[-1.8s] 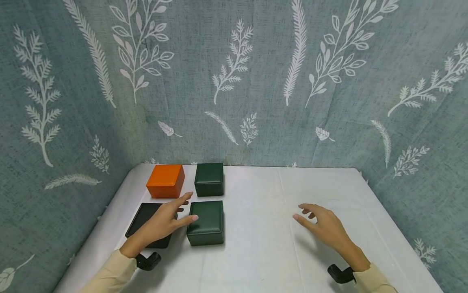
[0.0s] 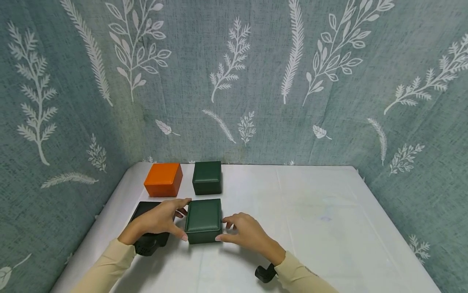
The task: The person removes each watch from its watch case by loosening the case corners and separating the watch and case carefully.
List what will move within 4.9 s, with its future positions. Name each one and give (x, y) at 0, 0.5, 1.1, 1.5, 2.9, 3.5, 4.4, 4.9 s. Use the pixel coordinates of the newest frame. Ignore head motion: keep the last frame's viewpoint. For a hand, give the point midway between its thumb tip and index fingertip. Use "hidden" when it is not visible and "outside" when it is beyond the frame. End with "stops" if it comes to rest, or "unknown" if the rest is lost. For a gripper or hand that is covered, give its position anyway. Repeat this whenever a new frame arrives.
dark green watch case: (204, 221) (204, 220) (211, 220) (230, 216) (280, 224) stops
left hand: (185, 216) (187, 216) (194, 214) (214, 212) (265, 220) (259, 220) (259, 224) (260, 224)
right hand: (213, 229) (211, 229) (218, 229) (236, 225) (287, 232) (291, 232) (286, 223) (284, 223)

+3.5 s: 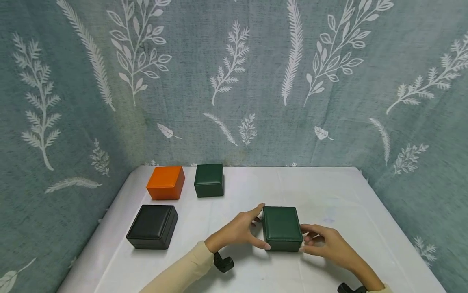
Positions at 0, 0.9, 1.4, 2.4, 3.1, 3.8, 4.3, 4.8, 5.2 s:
right hand: (293, 234) (288, 225) (285, 225) (285, 222) (287, 216) (286, 211) (286, 205) (290, 196) (289, 197)

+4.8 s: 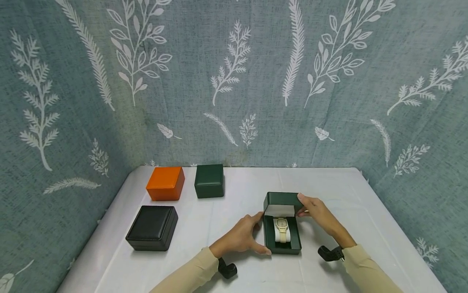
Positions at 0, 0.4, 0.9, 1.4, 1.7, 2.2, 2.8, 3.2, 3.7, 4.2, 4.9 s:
left hand: (261, 230) (261, 229) (261, 230) (262, 229) (262, 230) (263, 229) (263, 229) (262, 229) (260, 227) (268, 228) (272, 228)
right hand: (291, 196) (289, 198) (289, 198) (293, 201) (292, 214) (289, 224) (288, 230) stops

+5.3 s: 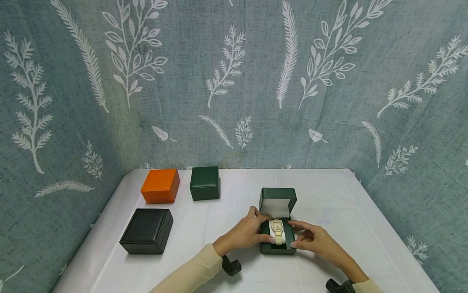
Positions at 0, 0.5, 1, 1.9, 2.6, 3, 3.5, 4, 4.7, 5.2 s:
right hand: (284, 231) (284, 231) (284, 231) (283, 231) (283, 231) (283, 231) (283, 231) (282, 224) (276, 225) (276, 224)

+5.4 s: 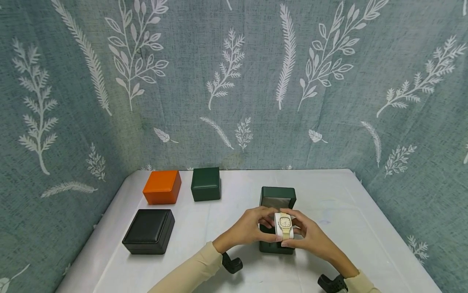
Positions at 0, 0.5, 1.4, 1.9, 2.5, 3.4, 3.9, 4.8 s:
cream and gold wristwatch: (285, 224) (285, 224) (288, 225) (295, 222) (305, 224) (316, 224) (325, 227) (333, 224)
right hand: (275, 224) (276, 224) (278, 223) (285, 222) (293, 223) (305, 224) (314, 227) (323, 226)

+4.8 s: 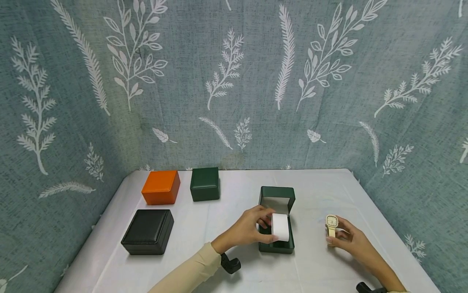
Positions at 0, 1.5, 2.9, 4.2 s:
right hand: (321, 225) (326, 226) (318, 218) (289, 225)

